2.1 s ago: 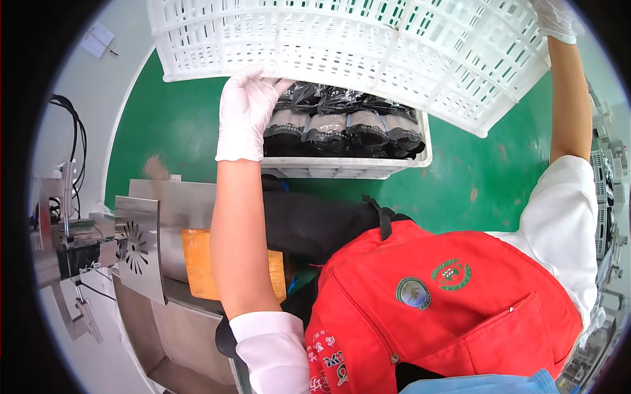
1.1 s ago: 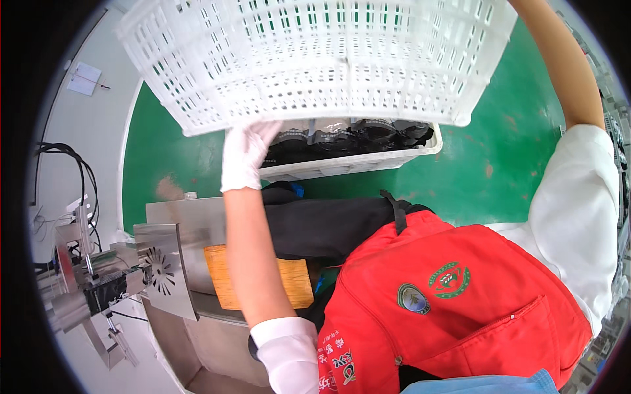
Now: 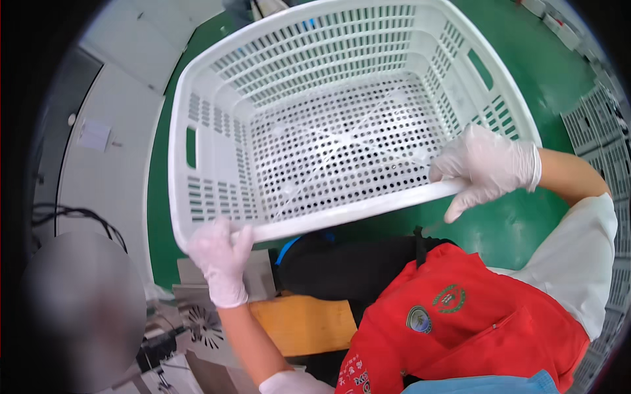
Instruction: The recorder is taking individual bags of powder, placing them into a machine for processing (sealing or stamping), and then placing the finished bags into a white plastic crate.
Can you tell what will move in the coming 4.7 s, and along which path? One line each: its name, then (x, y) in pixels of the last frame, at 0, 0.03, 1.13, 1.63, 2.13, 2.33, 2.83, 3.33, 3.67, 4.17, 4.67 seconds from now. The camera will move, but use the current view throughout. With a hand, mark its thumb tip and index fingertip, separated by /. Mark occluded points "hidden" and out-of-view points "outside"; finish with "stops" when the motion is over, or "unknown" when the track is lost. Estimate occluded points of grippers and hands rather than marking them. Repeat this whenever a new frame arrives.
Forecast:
white perforated plastic crate: (340, 123) (335, 124) (334, 124) (324, 144) (308, 164) stops
black printed pouch: hidden hidden hidden hidden hidden outside outside outside outside (255, 393) (261, 389)
left hand: (248, 227)/(231, 234) (243, 228)/(228, 239) (270, 208)/(242, 223) (276, 215)/(244, 216) outside outside (372, 390)/(381, 389) outside outside (252, 370)/(265, 374) (261, 367)/(270, 371)
right hand: (452, 185)/(453, 166) (450, 183)/(449, 163) (467, 32)/(448, 17) (456, 12)/outside outside outside outside outside outside (257, 376)/(249, 373) (246, 357)/(228, 362)

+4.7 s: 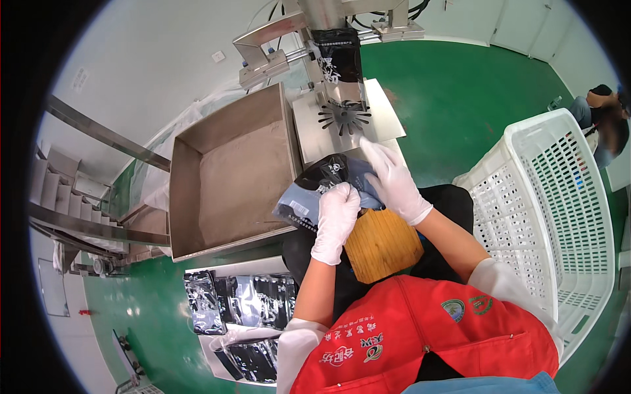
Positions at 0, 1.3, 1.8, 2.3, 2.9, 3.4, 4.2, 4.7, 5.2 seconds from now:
black printed pouch: (339, 66) (339, 66) (339, 66) (339, 66) (339, 66) (352, 75) (375, 206) stops
black printed pouch: (327, 192) (395, 198) (325, 184) (354, 159) (393, 188) (390, 155) (453, 232) (383, 112) (343, 74)
left hand: (357, 191)/(352, 202) (340, 163)/(328, 169) (271, 165)/(282, 167) (326, 187)/(332, 192) (311, 111)/(306, 106) (347, 128)/(348, 119) (342, 223)/(335, 206) (344, 90)/(347, 93) (329, 63)/(325, 48)
right hand: (374, 176)/(368, 155) (338, 211)/(336, 176) (414, 207)/(395, 195) (397, 180)/(398, 183) (378, 131)/(385, 110) (340, 88)/(351, 89) (410, 190)/(403, 181) (374, 44)/(364, 45) (353, 75)/(362, 78)

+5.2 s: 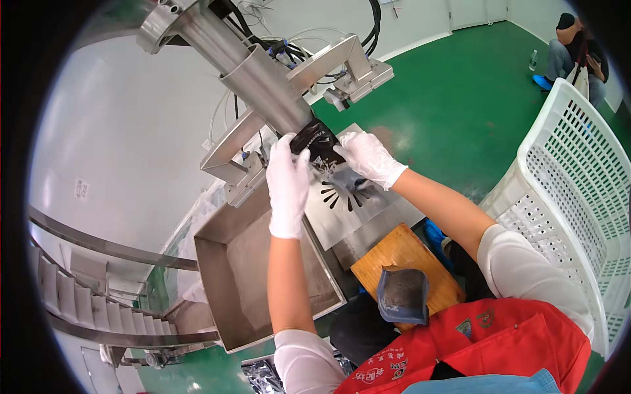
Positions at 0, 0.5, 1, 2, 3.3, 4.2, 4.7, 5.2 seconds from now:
black printed pouch: (402, 295) (402, 295) (403, 308) (398, 294) (405, 288) (417, 290) stops
left hand: (309, 153)/(298, 137) (281, 186)/(285, 189) (423, 321)/(400, 305) (372, 305)/(373, 295) (390, 294)/(387, 286) (364, 301)/(392, 294) (404, 257)/(406, 254) (404, 307)/(405, 310)
right hand: (340, 151)/(350, 150) (333, 151)/(339, 151) (417, 283)/(411, 266) (417, 244)/(398, 239) (422, 272)/(408, 264) (409, 243)/(409, 260) (402, 249)/(404, 258) (408, 239)/(411, 248)

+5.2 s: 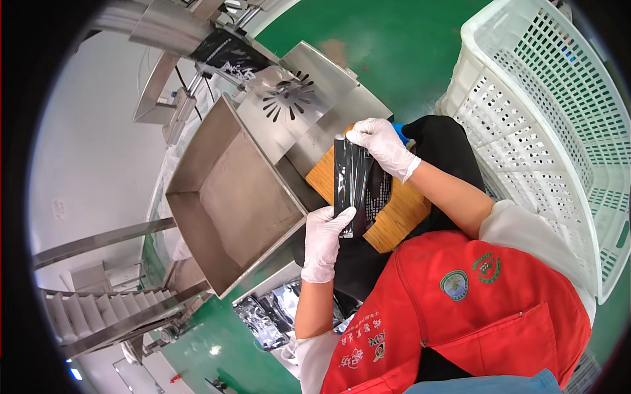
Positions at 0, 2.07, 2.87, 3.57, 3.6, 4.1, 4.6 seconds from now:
black printed pouch: hidden hidden (312, 300) (276, 308) (279, 305) (248, 270) (271, 222)
left hand: (353, 209)/(355, 213) (256, 216)/(265, 218) (339, 285)/(319, 292) (266, 304)/(269, 297) (268, 300)/(271, 292) (268, 242)/(274, 245) (286, 196)/(296, 203)

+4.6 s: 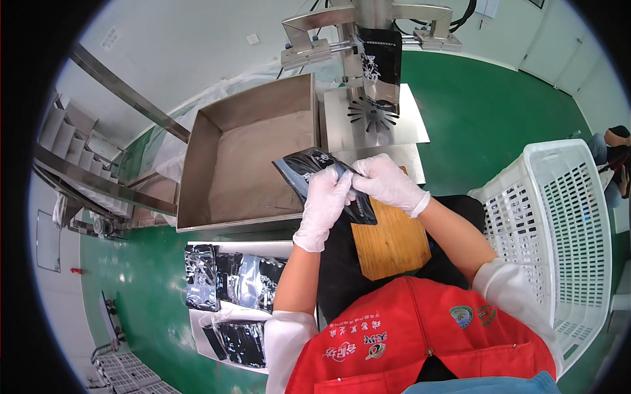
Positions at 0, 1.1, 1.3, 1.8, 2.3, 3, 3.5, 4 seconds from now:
black printed pouch: (380, 67) (380, 67) (380, 67) (380, 67) (380, 67) (382, 79) (359, 89) (377, 200)
black printed pouch: (323, 183) (393, 188) (412, 183) (379, 186) (397, 165) (415, 156) (419, 161) (465, 222)
left hand: (354, 173)/(356, 183) (451, 252)/(448, 251) (445, 234)/(434, 219) (303, 144)/(312, 150) (347, 152)/(345, 158) (372, 123)/(352, 103) (397, 143)/(373, 116) (389, 225)/(356, 202)
right hand: (356, 184)/(359, 187) (344, 191)/(352, 162) (354, 198)/(369, 163) (429, 210)/(415, 195) (444, 174)/(440, 177) (411, 114)/(418, 106) (394, 116)/(402, 117) (402, 238)/(410, 232)

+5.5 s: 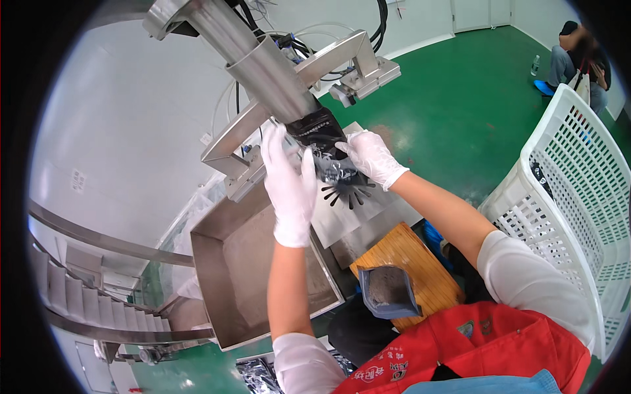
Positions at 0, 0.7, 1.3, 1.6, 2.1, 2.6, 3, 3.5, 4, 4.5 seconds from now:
black printed pouch: (388, 292) (388, 292) (388, 292) (379, 300) (385, 281) (391, 279) (397, 291) (402, 293) (406, 288) (413, 298)
left hand: (301, 146)/(290, 131) (299, 182)/(312, 182) (328, 200)/(334, 199) (411, 324)/(395, 311) (377, 292)/(372, 283) (369, 303)/(365, 290) (384, 254)/(394, 257) (400, 268)/(401, 271) (384, 315)/(385, 319) (377, 311)/(373, 313)
right hand: (340, 150)/(354, 151) (343, 150)/(342, 148) (408, 239)/(400, 232) (404, 296)/(401, 271) (404, 262)/(405, 260) (406, 239)/(401, 246) (399, 243)/(400, 261) (393, 245)/(397, 252) (404, 241)/(405, 246) (392, 309)/(392, 294)

